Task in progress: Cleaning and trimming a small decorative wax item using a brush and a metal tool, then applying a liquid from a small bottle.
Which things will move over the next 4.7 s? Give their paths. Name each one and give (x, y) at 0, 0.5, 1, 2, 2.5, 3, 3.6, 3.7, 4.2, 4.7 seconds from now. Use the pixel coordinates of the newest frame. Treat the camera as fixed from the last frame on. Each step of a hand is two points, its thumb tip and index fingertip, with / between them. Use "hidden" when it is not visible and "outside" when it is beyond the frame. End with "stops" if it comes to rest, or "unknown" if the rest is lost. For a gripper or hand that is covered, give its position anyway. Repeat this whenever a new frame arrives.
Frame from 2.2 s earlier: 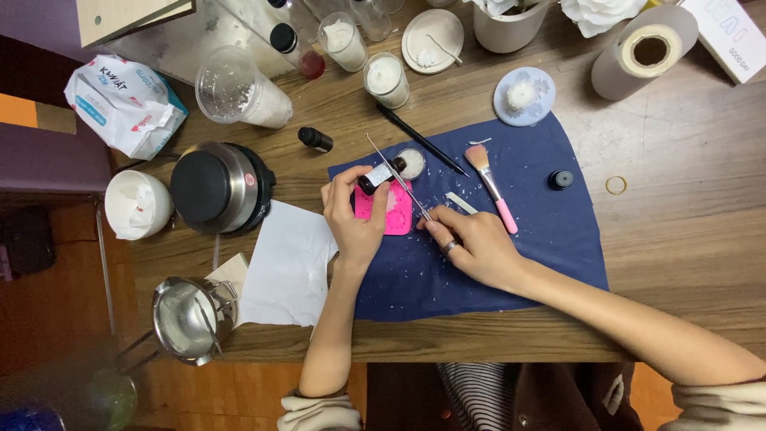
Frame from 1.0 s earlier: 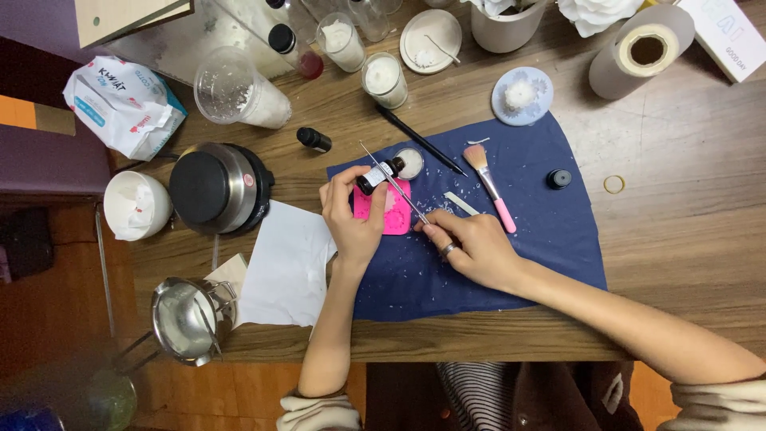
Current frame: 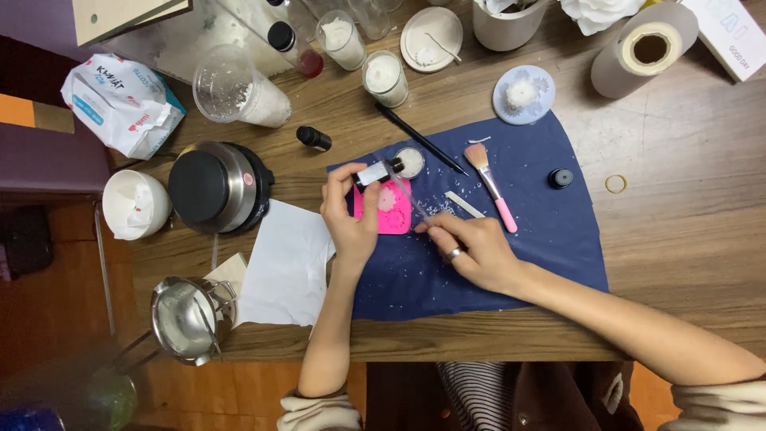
small amber bottle with white label: (377, 172) (355, 185) (348, 200) (379, 176) (376, 175) (361, 179) (359, 169) (359, 171) (327, 178) (326, 180)
thin metal sculpting tool: (409, 198) (450, 178) (443, 183) (409, 194) (423, 194) (424, 186) (424, 183) (426, 182) (427, 179) (428, 195)
left hand: (375, 181)/(363, 169) (329, 180)/(346, 170) (327, 187)/(352, 180) (382, 183)/(367, 169) (381, 185)/(363, 170) (345, 181)/(349, 171) (363, 186)/(347, 159) (366, 188)/(347, 164) (335, 192)/(323, 175) (323, 193)/(336, 170)
right hand: (435, 226)/(423, 232) (461, 222)/(442, 226) (457, 225)/(438, 230) (438, 225)/(428, 229) (441, 222)/(429, 224) (451, 223)/(434, 224) (451, 222)/(434, 223) (452, 222)/(434, 223) (454, 221)/(436, 222) (450, 227)/(433, 227)

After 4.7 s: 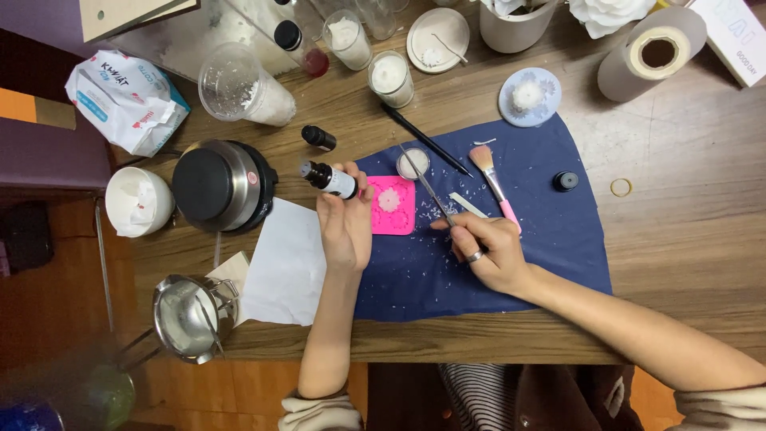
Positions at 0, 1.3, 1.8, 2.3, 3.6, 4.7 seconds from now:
small amber bottle with white label: (330, 180) (348, 181) (364, 181) (380, 182) (389, 213) (396, 221)
thin metal sculpting tool: (432, 195) (443, 208) (420, 219) (418, 214) (363, 204) (363, 204)
left hand: (328, 192)/(341, 170) (350, 193)/(355, 170) (377, 193)/(353, 180) (393, 196)/(368, 182) (396, 218)/(379, 209) (405, 225)/(395, 203)
right hand: (454, 227)/(436, 227) (461, 226)/(446, 226) (457, 232)/(444, 228) (458, 229)/(447, 224) (453, 213)/(445, 183) (404, 233)/(399, 217)

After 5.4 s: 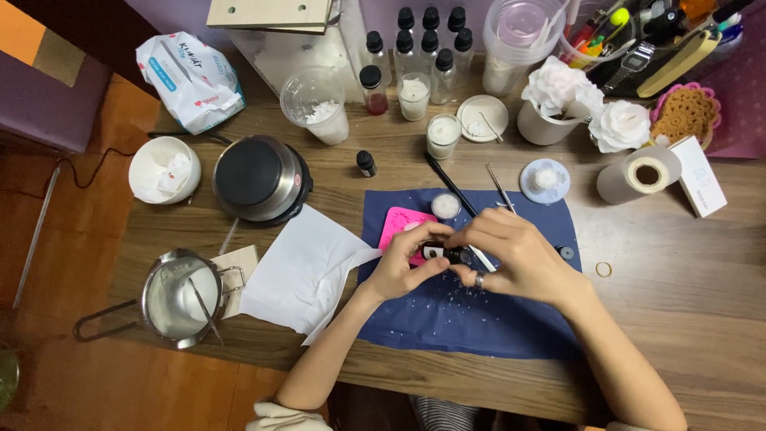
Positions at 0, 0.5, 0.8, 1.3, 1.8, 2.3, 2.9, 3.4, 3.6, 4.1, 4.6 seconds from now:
small amber bottle with white label: (444, 254) (421, 237) (436, 257) (486, 192) (454, 191) (448, 194) (449, 196) (448, 195) (446, 196) (447, 198) (446, 203)
left hand: (447, 256)/(453, 232) (420, 245)/(429, 225) (427, 266)/(446, 240) (420, 216)/(425, 208) (430, 221)/(428, 204) (431, 222)/(429, 210) (433, 223)/(431, 211) (432, 222)/(431, 210) (433, 222)/(430, 211) (433, 223)/(431, 212) (444, 222)/(434, 198)
right hand: (449, 265)/(449, 246) (426, 254)/(438, 222) (433, 259)/(431, 236) (484, 198)/(496, 172) (446, 200)/(450, 177) (443, 201)/(443, 181) (443, 202)/(443, 184) (445, 202)/(444, 184) (443, 203)/(444, 187) (448, 202)/(442, 191) (443, 210)/(441, 193)

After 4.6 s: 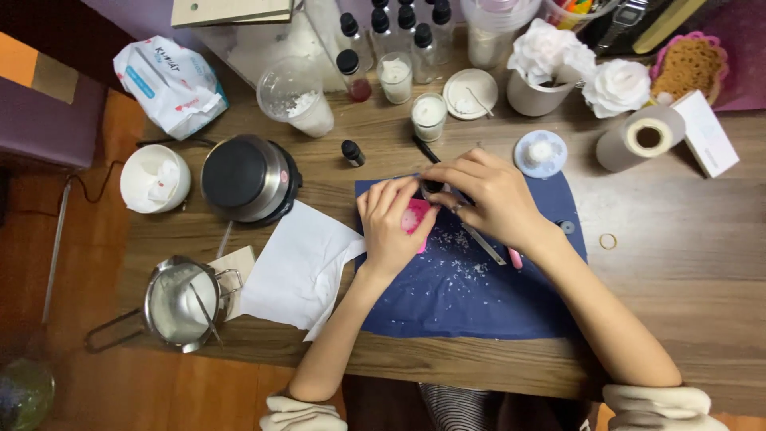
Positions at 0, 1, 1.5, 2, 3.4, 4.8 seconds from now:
thin metal sculpting tool: hidden (495, 163) (467, 220) (469, 219) (464, 215) (463, 213)
left hand: (434, 206)/(421, 182) (442, 195)/(432, 176) stops
right hand: (427, 194)/(424, 176) (518, 210)/(526, 213) (497, 237)/(507, 246) (502, 241)/(510, 250) (491, 238)/(490, 234) (491, 236)/(490, 233)

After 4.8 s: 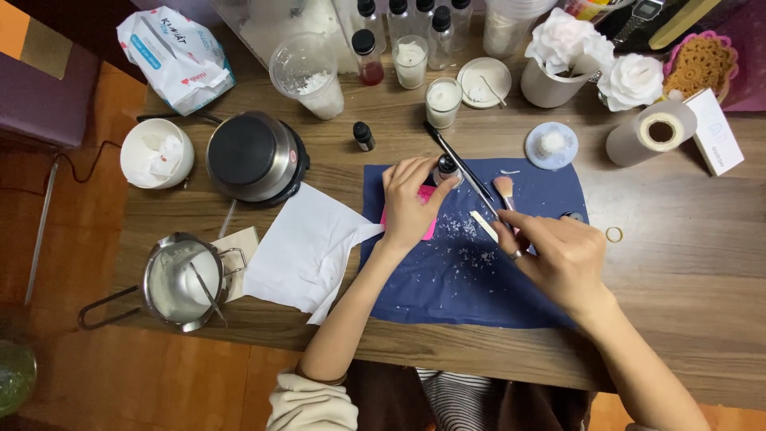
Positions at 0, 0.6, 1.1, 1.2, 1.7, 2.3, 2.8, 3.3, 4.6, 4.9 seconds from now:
small amber bottle with white label: (446, 168) (444, 166) (415, 150) (408, 150) (405, 157) (445, 172) stops
thin metal sculpting tool: (480, 196) (479, 192) (518, 180) (527, 151) (528, 147) (473, 198) (565, 203) (475, 215) (484, 214) (492, 222)
left hand: (455, 178)/(444, 158) (454, 178)/(446, 157) (420, 159)/(418, 139) (412, 156)/(416, 139) (397, 161)/(423, 148) (457, 181)/(446, 157) (459, 184)/(451, 158) (449, 181)/(443, 153) (457, 183)/(450, 156) (458, 183)/(450, 154)
right hand: (504, 222)/(504, 218) (508, 221)/(506, 216) (536, 214)/(535, 207) (548, 205)/(547, 198) (547, 197)/(550, 193) (493, 229)/(492, 220) (544, 212)/(544, 216) (496, 248)/(503, 248) (502, 240)/(504, 241) (507, 247)/(506, 239)

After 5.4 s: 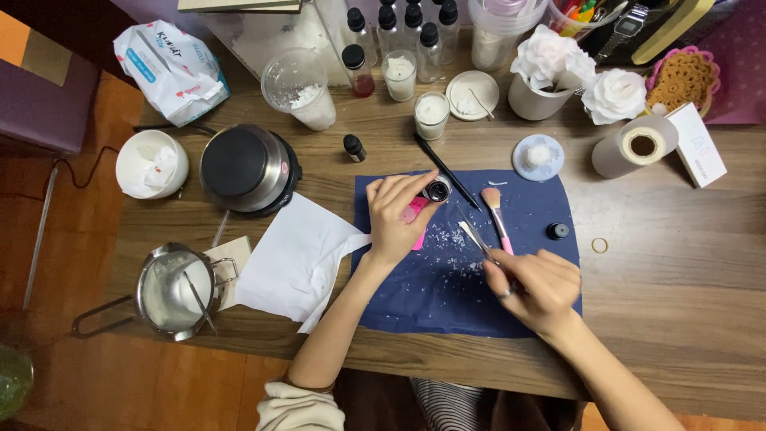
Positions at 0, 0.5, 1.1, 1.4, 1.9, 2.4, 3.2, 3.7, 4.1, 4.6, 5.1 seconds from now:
small amber bottle with white label: (437, 190) (439, 192) (439, 193) (439, 194) (440, 194) (440, 195) (431, 186) (400, 169) (399, 173) (401, 174) (423, 189)
thin metal sculpting tool: (478, 239) (462, 231) (463, 225) (468, 230) (464, 230) (470, 232) (480, 240) (500, 215) (497, 215) (496, 218) (479, 249)
left hand: (444, 199)/(437, 174) (445, 199)/(438, 173) (444, 200)/(439, 175) (444, 200)/(439, 175) (443, 200)/(441, 175) (443, 201)/(441, 176) (439, 196)/(433, 175) (400, 167)/(404, 148) (388, 171)/(401, 149) (393, 174)/(406, 160) (437, 193)/(424, 175)
right hand: (489, 260)/(487, 255) (477, 255)/(480, 251) (478, 253)/(480, 250) (480, 255)/(480, 251) (475, 250)/(475, 247) (481, 255)/(476, 248) (484, 251)/(481, 245) (504, 242)/(495, 234) (501, 242)/(493, 234) (500, 244)/(492, 236) (484, 262)/(480, 251)

